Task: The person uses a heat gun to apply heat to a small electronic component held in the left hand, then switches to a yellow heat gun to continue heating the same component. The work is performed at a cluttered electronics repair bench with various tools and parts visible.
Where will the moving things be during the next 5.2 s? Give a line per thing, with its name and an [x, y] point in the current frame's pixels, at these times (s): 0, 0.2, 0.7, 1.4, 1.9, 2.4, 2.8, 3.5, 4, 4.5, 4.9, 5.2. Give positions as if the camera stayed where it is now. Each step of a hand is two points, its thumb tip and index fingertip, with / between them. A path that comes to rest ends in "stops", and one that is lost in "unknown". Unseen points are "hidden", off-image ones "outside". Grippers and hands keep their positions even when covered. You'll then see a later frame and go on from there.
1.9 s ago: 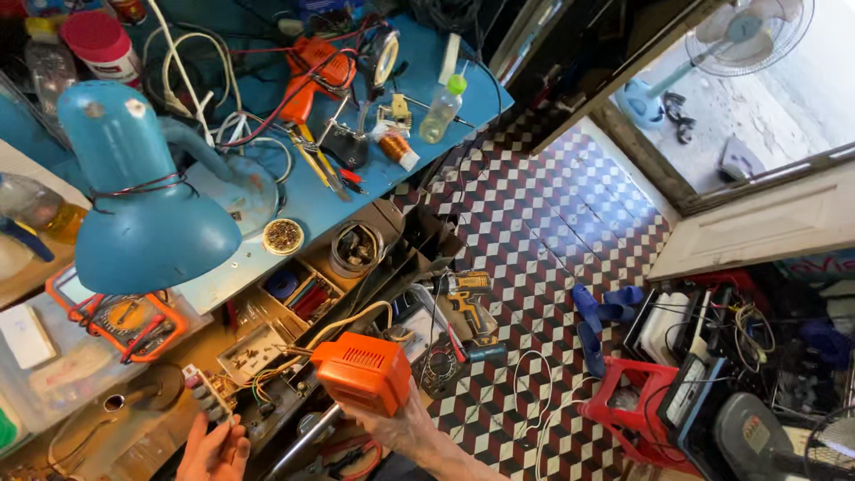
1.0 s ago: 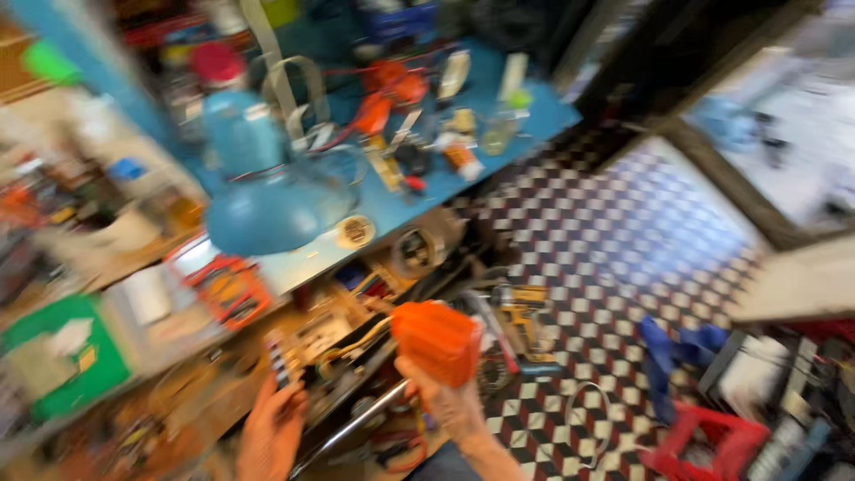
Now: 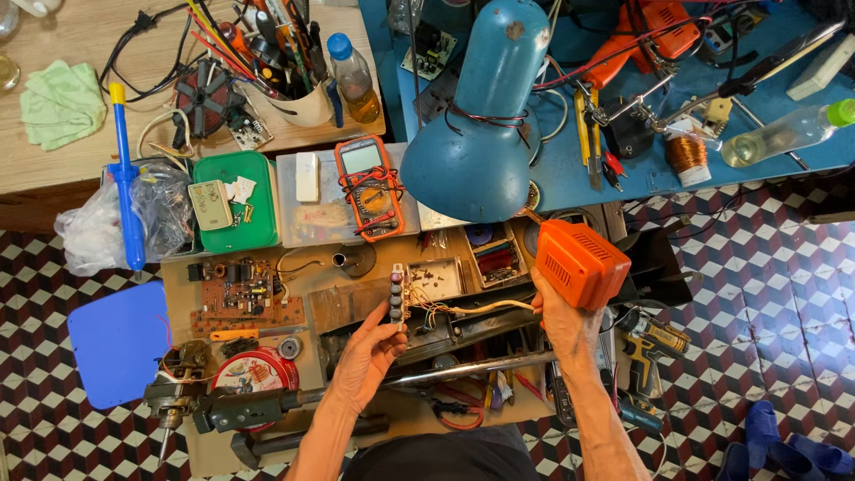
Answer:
orange soldering gun: [580, 265] [579, 268] [593, 281] [491, 360] [484, 355] [477, 351] [476, 349] [475, 351] [479, 350] [486, 361] [482, 365] [479, 364]
right hand: [537, 273]/[545, 271] [536, 275]/[547, 270] [532, 298]/[542, 286] [463, 385]/[460, 362] [458, 378]/[460, 352] [450, 373]/[454, 348] [450, 375]/[450, 348] [452, 375]/[447, 351] [466, 382]/[449, 364] [461, 381]/[455, 365] [452, 386]/[456, 359] [451, 383]/[453, 360]

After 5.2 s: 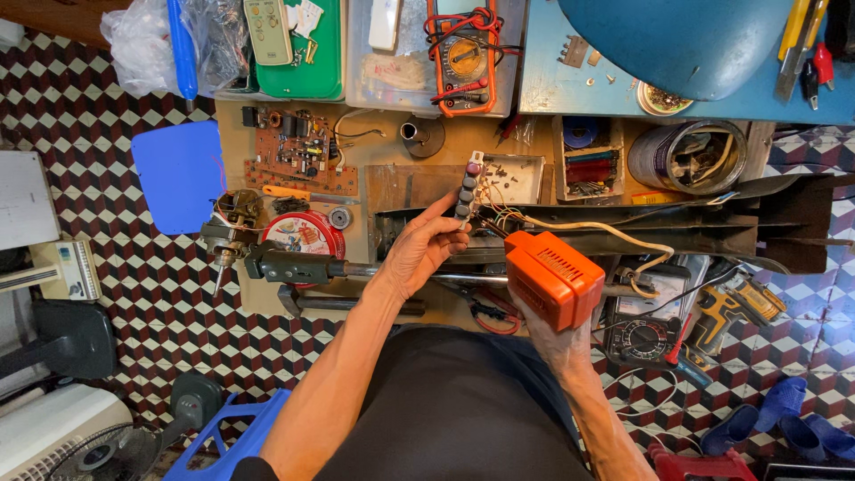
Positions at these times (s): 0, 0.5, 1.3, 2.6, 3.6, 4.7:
orange soldering gun: [552, 279] [551, 279] [566, 277] [563, 281] [558, 278] [604, 267]
right hand: [513, 291]/[522, 267] [523, 299]/[511, 283] [519, 289]/[535, 264] [520, 293]/[532, 273] [516, 292]/[524, 275] [548, 277]/[548, 267]

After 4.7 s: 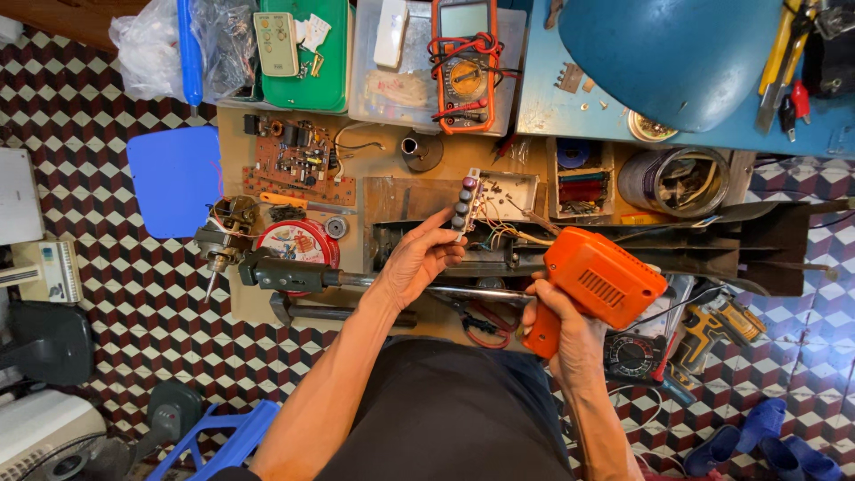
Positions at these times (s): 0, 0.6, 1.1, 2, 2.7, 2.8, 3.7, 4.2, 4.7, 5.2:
orange soldering gun: [597, 278] [678, 258] [749, 201] [562, 296] [555, 288] [554, 287] [546, 281] stops
right hand: [543, 287]/[543, 276] [628, 256]/[610, 249] [675, 197]/[698, 186] [519, 303]/[543, 274] [514, 299]/[531, 275] [514, 299]/[530, 277] [510, 296]/[511, 271] [512, 298]/[504, 276] [504, 295]/[517, 265] [513, 300]/[504, 278]

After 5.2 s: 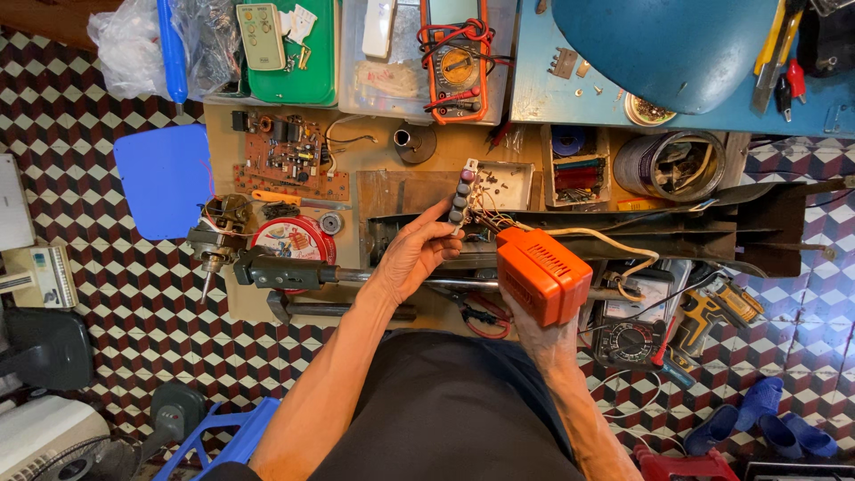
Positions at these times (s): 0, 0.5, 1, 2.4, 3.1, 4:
right hand: [513, 293]/[503, 272] [513, 292]/[502, 272] [508, 292]/[507, 267] [506, 286]/[524, 258] [505, 289]/[516, 267] [513, 288]/[520, 266]

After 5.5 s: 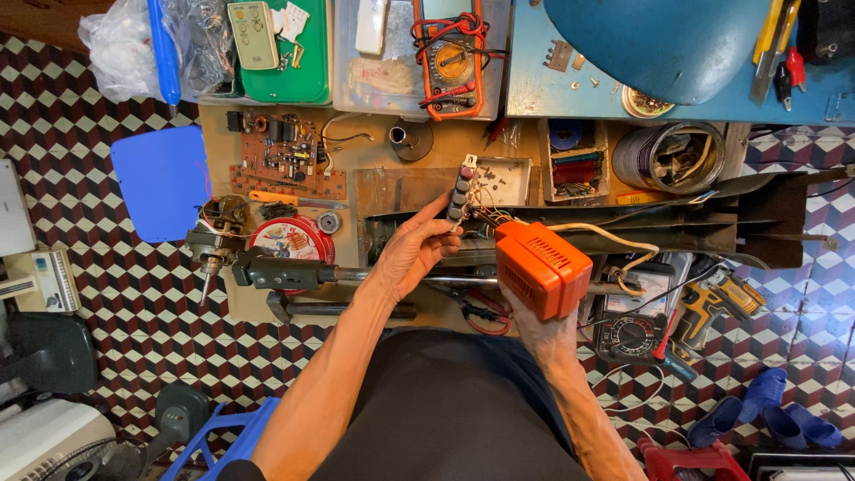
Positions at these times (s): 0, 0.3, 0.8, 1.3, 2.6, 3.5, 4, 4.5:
orange soldering gun: [542, 267] [543, 268] [543, 268] [558, 278] [560, 269] [759, 209] [758, 196] [748, 196]
right hand: [504, 285]/[513, 256] [503, 285]/[515, 253] [506, 287]/[512, 258] [525, 298]/[516, 281] [513, 282]/[531, 256] [680, 202]/[730, 186] [685, 192]/[732, 175] [678, 193]/[725, 174]

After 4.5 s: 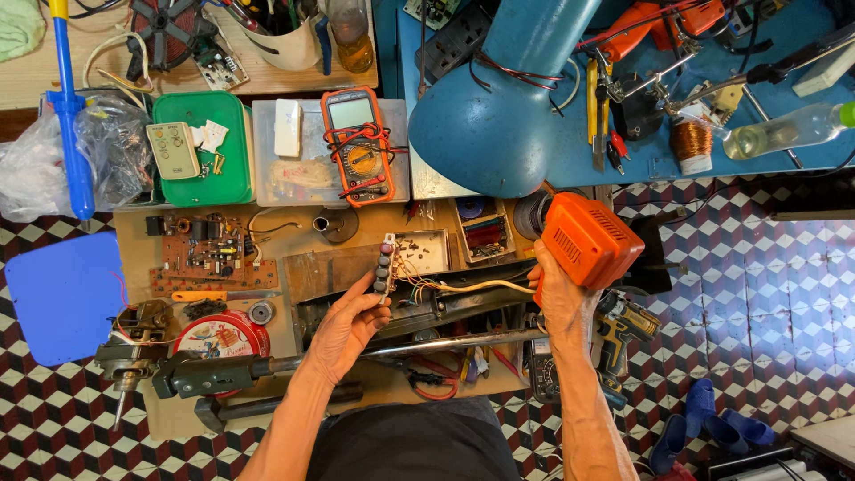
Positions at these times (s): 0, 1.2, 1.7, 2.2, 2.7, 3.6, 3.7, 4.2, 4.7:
orange soldering gun: [588, 240] [599, 244] [600, 245] [601, 242] [596, 250] [598, 249] [598, 247] [601, 253] [598, 254]
right hand: [542, 246]/[571, 226] [546, 246]/[552, 242] [546, 249]/[550, 247] [549, 246]/[550, 245] [544, 254]/[545, 249] [544, 252]/[546, 249] [543, 252]/[547, 247] [554, 259]/[548, 252] [573, 252]/[555, 250]

